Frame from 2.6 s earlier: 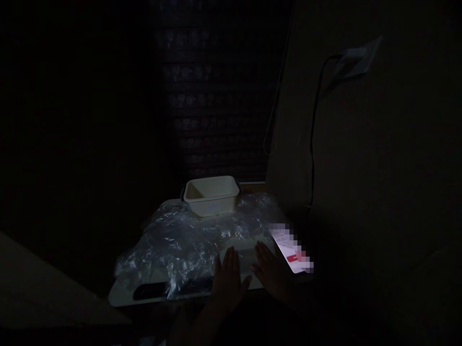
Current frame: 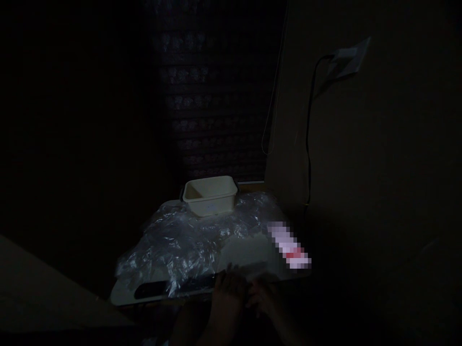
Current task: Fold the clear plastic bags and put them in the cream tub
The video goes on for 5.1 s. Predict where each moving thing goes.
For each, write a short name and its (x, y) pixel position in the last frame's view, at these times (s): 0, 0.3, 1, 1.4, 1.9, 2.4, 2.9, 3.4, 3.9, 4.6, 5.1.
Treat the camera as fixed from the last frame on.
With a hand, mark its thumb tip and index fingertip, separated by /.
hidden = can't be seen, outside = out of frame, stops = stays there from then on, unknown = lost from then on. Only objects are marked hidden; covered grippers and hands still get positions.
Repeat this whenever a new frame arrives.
clear plastic bag: (249, 271) (253, 262) (250, 271) (247, 268) (249, 265) (248, 268) (248, 265) (245, 266) (245, 266) (248, 264) (250, 261)
left hand: (245, 288)/(248, 284) (251, 298)/(258, 291) (244, 266)/(242, 269) (241, 263)/(240, 269) (240, 260)/(242, 266) (234, 259)/(240, 262) (245, 268)/(247, 248) (254, 282)/(250, 253) stops

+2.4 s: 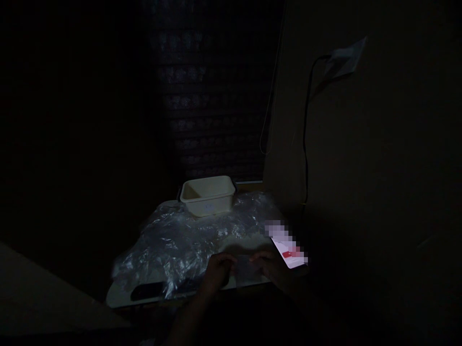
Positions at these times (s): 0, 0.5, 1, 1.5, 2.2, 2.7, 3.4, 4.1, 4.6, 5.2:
clear plastic bag: (245, 269) (246, 266) (242, 267) (242, 267) (245, 265) (247, 262) (241, 251) (228, 221) (225, 199) (203, 205)
left hand: (232, 260)/(237, 263) (242, 269)/(244, 249) (251, 283)/(247, 254) (252, 283)/(248, 255) (251, 281)/(244, 255) (250, 283)/(246, 256) (232, 249)/(234, 254) (197, 209)/(198, 209) (186, 197)/(184, 196) (185, 217)/(179, 201)
right hand: (255, 260)/(253, 259) (249, 260)/(243, 245) (241, 271)/(237, 252) (240, 271)/(237, 253) (248, 267)/(247, 252) (250, 251)/(249, 254) (245, 246)/(244, 246) (233, 214)/(233, 217) (228, 193)/(228, 196) (206, 195)/(206, 197)

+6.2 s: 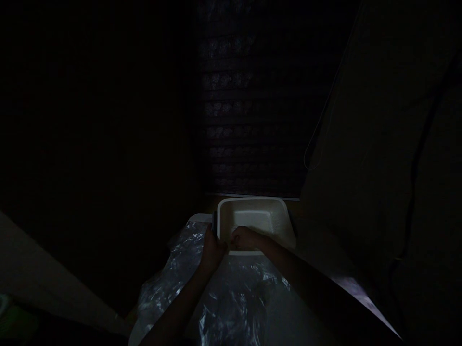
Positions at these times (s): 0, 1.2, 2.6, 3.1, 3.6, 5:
clear plastic bag: hidden hidden (299, 268) (312, 278) (298, 273) (303, 307)
left hand: (223, 243)/(217, 222) (240, 245)/(240, 233) (298, 318)/(301, 301) (289, 276)/(283, 253) (275, 264)/(273, 271) (280, 281)/(279, 286)

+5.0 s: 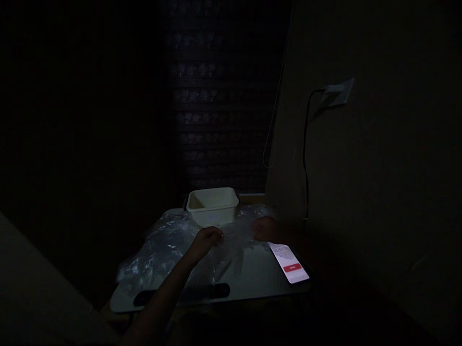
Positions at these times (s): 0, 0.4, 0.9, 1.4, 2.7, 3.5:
clear plastic bag: (235, 246) (233, 255) (237, 253) (244, 244) (249, 258) (258, 256)
left hand: (221, 233)/(222, 238) (220, 236)/(219, 241) (219, 243)/(217, 246) (222, 227)/(224, 228) (239, 273)/(247, 267) (235, 249)/(244, 238)
right hand: (254, 235)/(255, 234) (257, 232)/(255, 233) (261, 225)/(262, 228) unknown

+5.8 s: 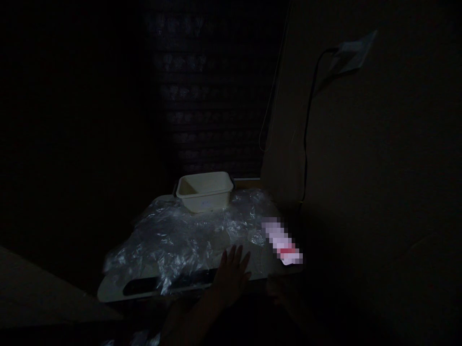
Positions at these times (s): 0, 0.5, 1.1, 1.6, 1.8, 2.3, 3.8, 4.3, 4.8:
clear plastic bag: (243, 252) (244, 251) (245, 250) (258, 229) (234, 236) (236, 250) (242, 235) (240, 228) (241, 225)
left hand: (251, 274)/(253, 254) (254, 283)/(255, 261) (251, 283)/(255, 270) (263, 262)/(264, 252) (219, 253)/(223, 245) (220, 275)/(228, 251) (224, 227)/(224, 226) (222, 210)/(218, 213) (225, 209)/(222, 210)
right hand: (270, 277)/(264, 287) (267, 257)/(262, 251) (261, 248)/(259, 247) (276, 202)/(267, 199) (238, 222)/(232, 215) (250, 244)/(238, 231) (261, 219)/(257, 221) (263, 215)/(261, 219) (259, 199)/(259, 204)

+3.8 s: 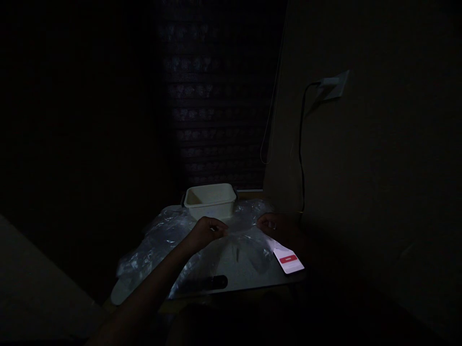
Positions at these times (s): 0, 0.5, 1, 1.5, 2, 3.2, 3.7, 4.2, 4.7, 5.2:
clear plastic bag: (243, 240) (242, 234) (243, 232) (243, 216) (246, 251) (247, 264) (251, 267) (249, 268) (249, 272) (248, 277)
left hand: (228, 233)/(227, 232) (226, 217)/(222, 220) (229, 217)/(226, 218) (224, 206)/(224, 205) (224, 268)/(234, 262) (246, 286)/(250, 264) (243, 282)/(242, 261) (240, 288)/(241, 269) (239, 287)/(241, 270) (222, 289)/(239, 269)
right hand: (260, 226)/(257, 228) (262, 222)/(261, 226) (259, 208)/(259, 213) (265, 212)/(259, 212) (266, 265)/(261, 269) (255, 279)/(247, 268) (268, 272)/(264, 256) (266, 255)/(262, 249) (265, 256)/(259, 250) (268, 264)/(256, 255)

